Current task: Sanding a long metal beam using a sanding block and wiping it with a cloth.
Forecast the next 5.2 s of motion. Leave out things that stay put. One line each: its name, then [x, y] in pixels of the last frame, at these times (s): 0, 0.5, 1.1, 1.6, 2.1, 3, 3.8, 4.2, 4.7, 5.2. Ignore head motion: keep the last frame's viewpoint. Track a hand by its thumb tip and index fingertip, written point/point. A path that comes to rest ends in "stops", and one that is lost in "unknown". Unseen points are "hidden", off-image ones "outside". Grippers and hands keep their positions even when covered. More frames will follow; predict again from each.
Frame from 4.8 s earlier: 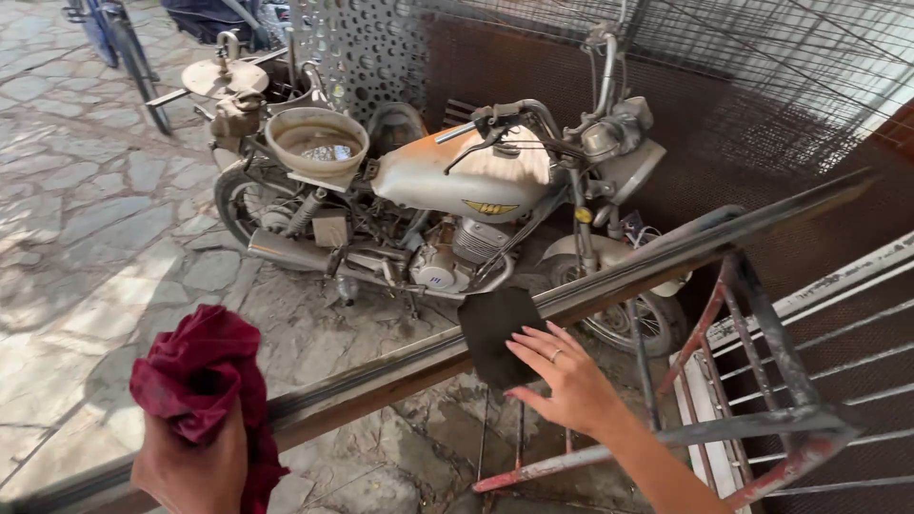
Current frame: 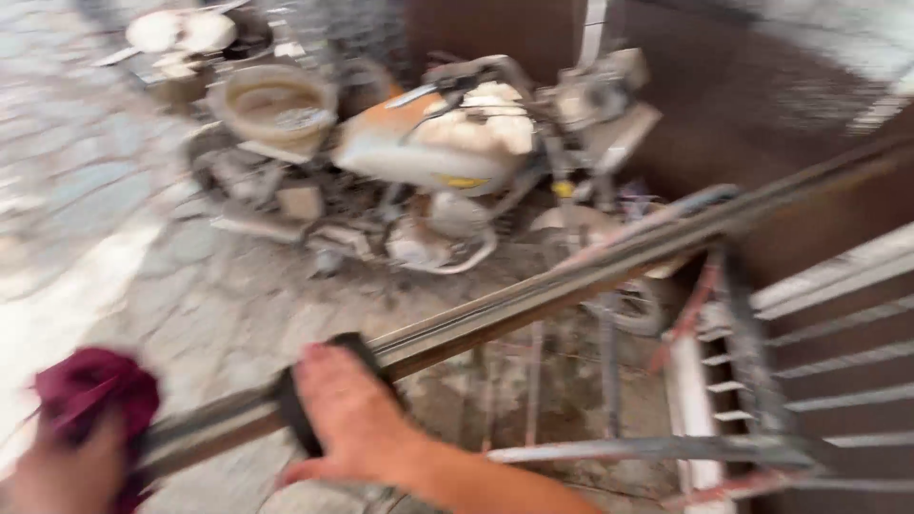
dark red cloth: [103, 404] [110, 401] [126, 395] [91, 414] [110, 447] [112, 462] [119, 459] stops
black sanding pad: [331, 388] [275, 432] [274, 390] [220, 445] [323, 376] [288, 387] [344, 380] [363, 369] [302, 374] [247, 431]
left hand: [122, 410]/[117, 402] [116, 399]/[93, 412] [128, 399]/[103, 418] [85, 434]/[43, 394] [74, 450]/[76, 380] [88, 403]/[81, 450] [89, 400]/[89, 439] [91, 399]/[80, 448] [87, 403]/[87, 436] [79, 400]/[83, 448]
right hand: [286, 484]/[300, 366] outside/[259, 404] [206, 457]/[263, 349] outside/[208, 406] [273, 423]/[321, 339] [225, 444]/[275, 344] [286, 422]/[332, 337] [308, 402]/[357, 322] [243, 423]/[298, 337] [182, 496]/[245, 379]

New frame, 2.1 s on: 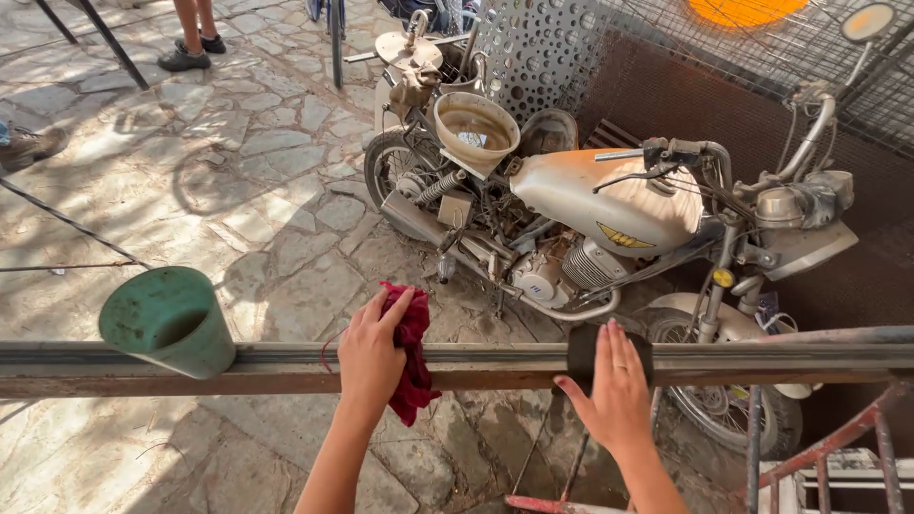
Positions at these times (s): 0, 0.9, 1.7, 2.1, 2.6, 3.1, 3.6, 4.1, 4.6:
black sanding pad: [607, 357] [574, 355] [615, 367] [635, 365] [573, 350] [551, 376] [609, 374] [658, 356] [686, 361]
left hand: [384, 342]/[407, 291] [413, 310]/[392, 343] [416, 308]/[396, 338] [416, 308]/[390, 342] [415, 310]/[394, 335] [406, 306]/[389, 343] [405, 306]/[387, 339] [408, 310]/[389, 331] [407, 302]/[388, 338]
right hand: [557, 379]/[603, 328] [527, 380]/[558, 318] [560, 383]/[609, 330] [587, 374]/[629, 325] [521, 371]/[570, 320] [501, 405]/[547, 336] [560, 394]/[604, 343] [612, 364]/[654, 332] [642, 359]/[690, 333]

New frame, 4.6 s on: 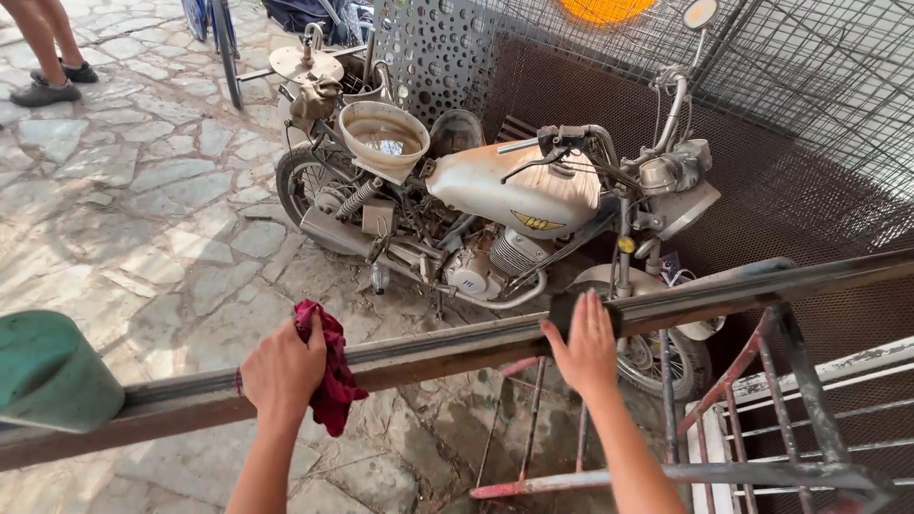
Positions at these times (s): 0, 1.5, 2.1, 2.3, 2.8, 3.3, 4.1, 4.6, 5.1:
black sanding pad: [581, 317] [609, 314] [543, 317] [488, 303] [485, 307] [491, 338] [486, 331] [469, 344] [456, 349]
right hand: [543, 323]/[583, 292] [569, 302]/[623, 290] [495, 330]/[544, 299] [460, 297]/[489, 300] [459, 301]/[482, 309] [438, 359]/[475, 307] [430, 352]/[470, 302] [415, 386]/[456, 311] [409, 401]/[440, 319]

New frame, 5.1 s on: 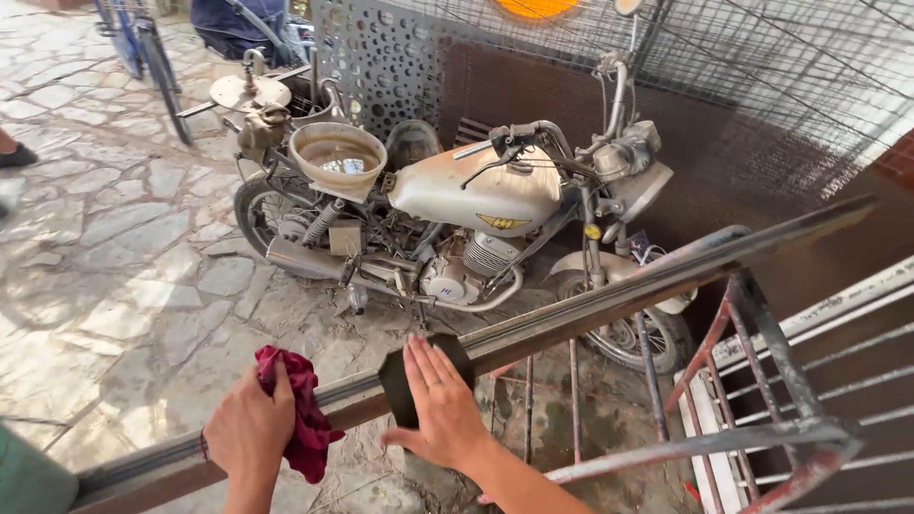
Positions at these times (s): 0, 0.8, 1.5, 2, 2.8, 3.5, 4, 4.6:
black sanding pad: [423, 377] [603, 293] [503, 330] [552, 319] [640, 307] [487, 374] [433, 380] [501, 338]
left hand: [280, 362]/[271, 408] [279, 364]/[270, 395] [277, 362]/[262, 387] [271, 363]/[253, 397] [277, 362]/[264, 387] [279, 365]/[271, 396] [279, 370]/[271, 402] [284, 372]/[272, 393]
right hand: [380, 440]/[405, 348] [575, 275]/[621, 272] [446, 349]/[475, 349] [484, 345]/[528, 303] [597, 322]/[629, 285] [440, 433]/[468, 352] [399, 422]/[425, 347] [445, 364]/[487, 315]

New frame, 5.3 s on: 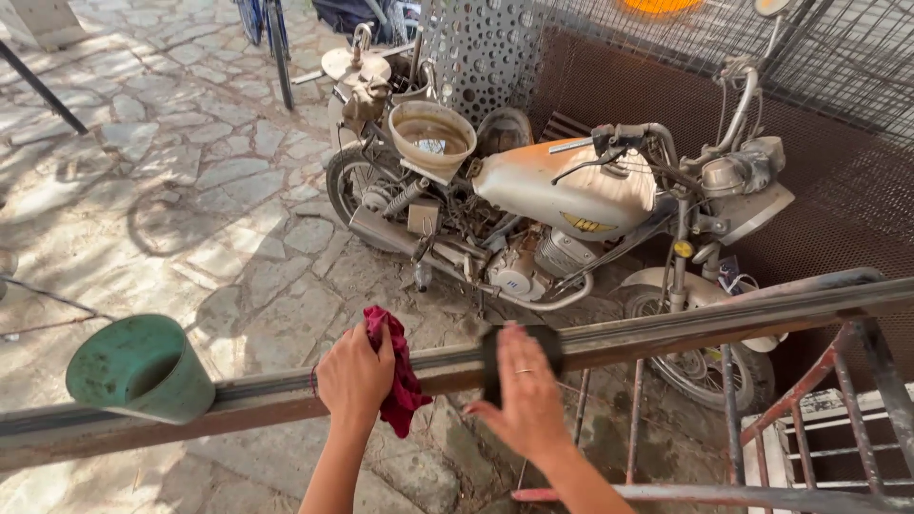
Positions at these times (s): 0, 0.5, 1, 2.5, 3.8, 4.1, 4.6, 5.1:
black sanding pad: [518, 360] [550, 344] [509, 343] [598, 338] [577, 351] [598, 332] [576, 342] [548, 362]
left hand: [383, 327]/[371, 354] [382, 322]/[373, 357] [384, 326]/[369, 334] [379, 320]/[371, 356] [382, 319]/[369, 341] [383, 319]/[373, 338] [384, 319]/[372, 332] [384, 321]/[375, 352]
right hand: [466, 405]/[500, 335] [494, 381]/[534, 314] [440, 382]/[489, 313] [542, 347]/[585, 301] [529, 382]/[549, 316] [555, 348]/[575, 300] [530, 369]/[554, 311] [501, 406]/[530, 334]

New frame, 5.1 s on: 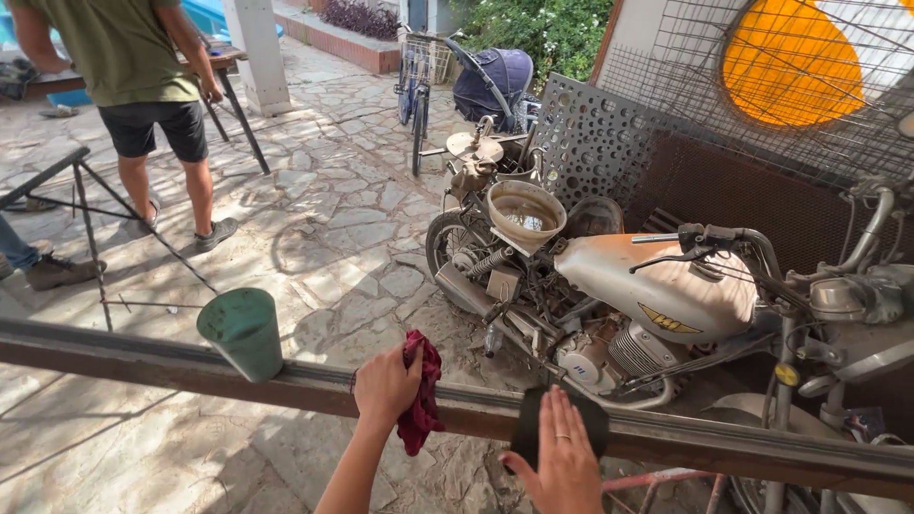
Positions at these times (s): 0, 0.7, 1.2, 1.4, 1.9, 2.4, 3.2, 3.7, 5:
black sanding pad: [558, 425] [540, 405] [511, 423] [650, 419] [630, 407] [573, 400] [620, 418] [574, 417] [550, 425]
right hand: [502, 455]/[547, 394] [483, 417]/[530, 370] [449, 442]/[503, 387] [594, 411]/[653, 390] [570, 400]/[628, 378] [519, 408]/[561, 368] [566, 431]/[604, 383] [516, 441]/[557, 384] [504, 451]/[549, 384]

